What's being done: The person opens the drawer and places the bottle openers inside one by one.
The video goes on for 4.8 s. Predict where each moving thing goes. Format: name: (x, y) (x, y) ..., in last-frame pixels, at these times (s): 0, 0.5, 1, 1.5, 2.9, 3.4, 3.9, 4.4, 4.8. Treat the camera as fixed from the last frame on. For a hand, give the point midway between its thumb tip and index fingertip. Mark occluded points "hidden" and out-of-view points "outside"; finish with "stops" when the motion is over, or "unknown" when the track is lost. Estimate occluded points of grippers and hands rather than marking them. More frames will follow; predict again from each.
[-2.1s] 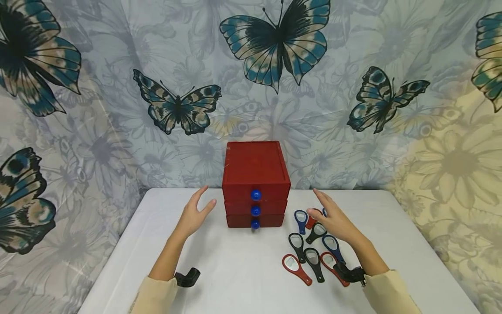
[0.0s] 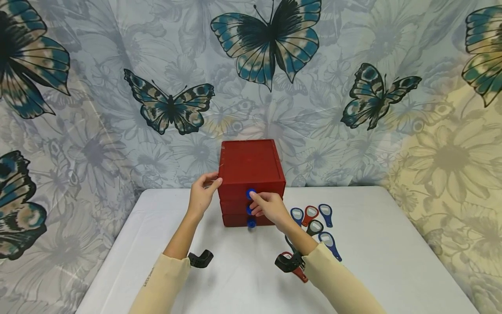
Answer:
red plastic drawer with blue knob: (252, 191) (252, 192) (252, 202) (253, 214) stops
right hand: (257, 198) (257, 200) (258, 216) (258, 239) (319, 226) (337, 212) (337, 218) (337, 221) (340, 217)

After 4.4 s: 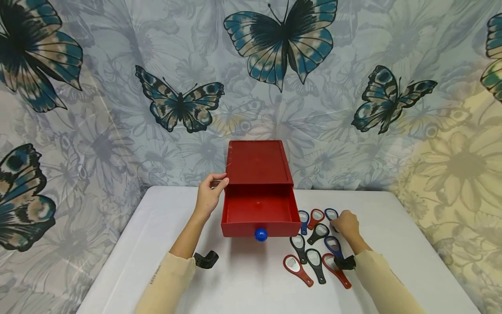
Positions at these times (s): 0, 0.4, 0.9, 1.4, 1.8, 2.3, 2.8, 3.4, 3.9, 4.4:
blue bottle opener: (333, 218) (337, 214) (334, 187) (311, 165) (281, 170) (250, 194) (243, 213) (243, 217) stops
right hand: (345, 225) (347, 221) (343, 192) (323, 172) (295, 177) (264, 199) (253, 214) (256, 212) (289, 194) (327, 198)

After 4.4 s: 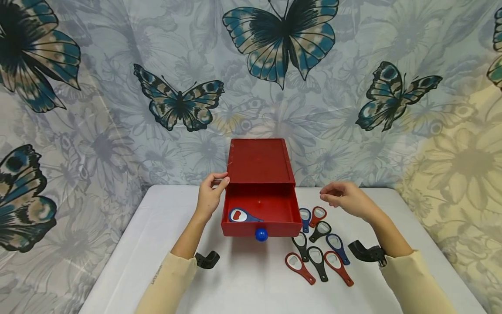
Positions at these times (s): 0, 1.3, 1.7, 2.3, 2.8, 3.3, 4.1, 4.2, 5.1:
blue bottle opener: (336, 247) (337, 245) (339, 246) (338, 244) (343, 219) (340, 186) (318, 173) (315, 172) (277, 176)
right hand: (328, 198) (348, 249) (351, 254) (349, 250) (352, 224) (349, 190) (329, 179) (326, 178) (291, 183)

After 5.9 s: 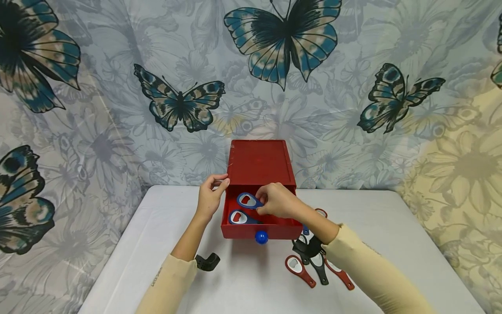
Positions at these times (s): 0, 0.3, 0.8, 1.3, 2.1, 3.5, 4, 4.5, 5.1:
right hand: (264, 206) (264, 209) (263, 208) (276, 199) (321, 201) (348, 275) stops

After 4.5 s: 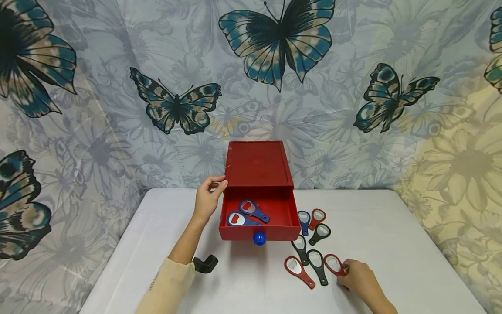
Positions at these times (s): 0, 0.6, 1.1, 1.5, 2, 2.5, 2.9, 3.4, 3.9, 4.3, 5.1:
red bottle opener: (336, 269) (339, 267) (339, 266) (345, 252) (341, 219) (334, 191) (325, 183) (317, 176) (303, 171) (287, 177) (266, 200)
right hand: (349, 276) (350, 276) (350, 274) (355, 259) (352, 225) (344, 196) (337, 187) (329, 181) (316, 176) (301, 183) (280, 206)

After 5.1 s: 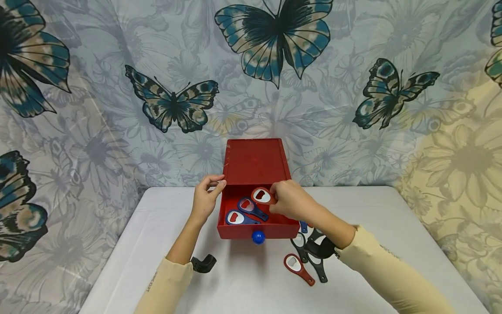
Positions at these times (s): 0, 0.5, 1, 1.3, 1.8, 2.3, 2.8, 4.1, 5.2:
red plastic drawer with blue knob: (258, 217) (258, 217) (258, 217) (258, 217) (258, 217) (258, 217) (258, 217) (258, 209) (256, 193)
right hand: (279, 205) (277, 210) (277, 213) (276, 212) (274, 207) (275, 211) (273, 252) (264, 229) (262, 200)

